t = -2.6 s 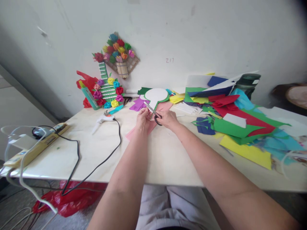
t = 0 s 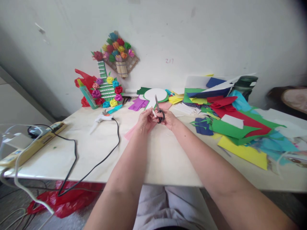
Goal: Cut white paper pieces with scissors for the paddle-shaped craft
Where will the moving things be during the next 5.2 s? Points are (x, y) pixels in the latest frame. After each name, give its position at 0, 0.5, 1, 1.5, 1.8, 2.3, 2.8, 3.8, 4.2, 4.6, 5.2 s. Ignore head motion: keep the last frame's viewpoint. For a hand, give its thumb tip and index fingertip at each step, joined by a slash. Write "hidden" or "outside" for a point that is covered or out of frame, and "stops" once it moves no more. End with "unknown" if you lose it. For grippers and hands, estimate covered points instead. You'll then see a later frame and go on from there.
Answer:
black-handled scissors: (158, 109) (159, 109) (160, 108) (155, 115) (155, 116) (156, 117) (153, 114) stops
small white paper strip: (153, 112) (154, 113) (153, 111) (146, 108) stops
left hand: (153, 109)/(153, 111) (153, 109)/(154, 111) (152, 110)/(153, 112) (147, 108)/(148, 110) stops
right hand: (156, 114)/(156, 111) (155, 114)/(156, 108) (156, 112)/(157, 108) (152, 117)/(152, 117) (152, 118)/(152, 119) (152, 119)/(153, 120) (153, 120)/(154, 117) stops

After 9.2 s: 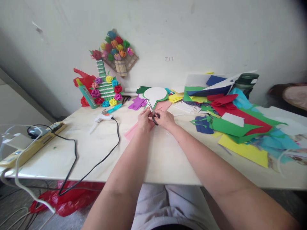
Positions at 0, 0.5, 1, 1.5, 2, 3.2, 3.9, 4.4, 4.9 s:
black-handled scissors: (153, 112) (153, 112) (154, 113) (155, 111) (155, 111) (155, 111) (162, 107) stops
right hand: (153, 117)/(154, 115) (154, 116)/(154, 114) (153, 117)/(153, 115) (153, 116)/(156, 114) (153, 116)/(156, 114) (155, 114)/(156, 114) (158, 109)/(159, 107) (156, 110)/(159, 107) unknown

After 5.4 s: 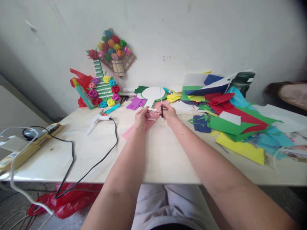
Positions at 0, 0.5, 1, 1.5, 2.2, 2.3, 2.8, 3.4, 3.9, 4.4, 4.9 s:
black-handled scissors: (162, 107) (165, 105) (164, 104) (162, 106) (155, 111) (156, 111) (155, 110) (155, 113) stops
small white paper strip: (153, 110) (157, 112) (159, 113) (155, 110) (151, 112) (151, 112) (151, 112) (146, 109) stops
left hand: (148, 108)/(149, 107) (156, 113)/(155, 112) (160, 115)/(161, 114) (155, 110)/(155, 111) (150, 108)/(150, 110) (150, 109)/(150, 110) (149, 108)/(150, 111) (142, 107)/(143, 107) (139, 107)/(140, 107) stops
right hand: (157, 110)/(159, 106) (161, 108)/(163, 104) (161, 107)/(162, 103) (157, 108)/(160, 105) (151, 116)/(153, 110) (152, 116)/(153, 111) (153, 115)/(153, 111) (157, 118)/(155, 112) stops

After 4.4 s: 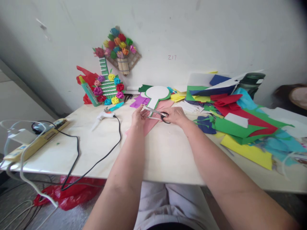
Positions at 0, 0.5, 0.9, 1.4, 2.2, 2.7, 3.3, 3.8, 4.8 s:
right hand: (164, 118)/(159, 112) (163, 118)/(159, 112) (162, 119)/(159, 113) (162, 118)/(159, 113) (162, 118)/(159, 113) (162, 118)/(160, 113) (162, 116)/(160, 113) (159, 112)/(160, 112) (159, 114)/(159, 112)

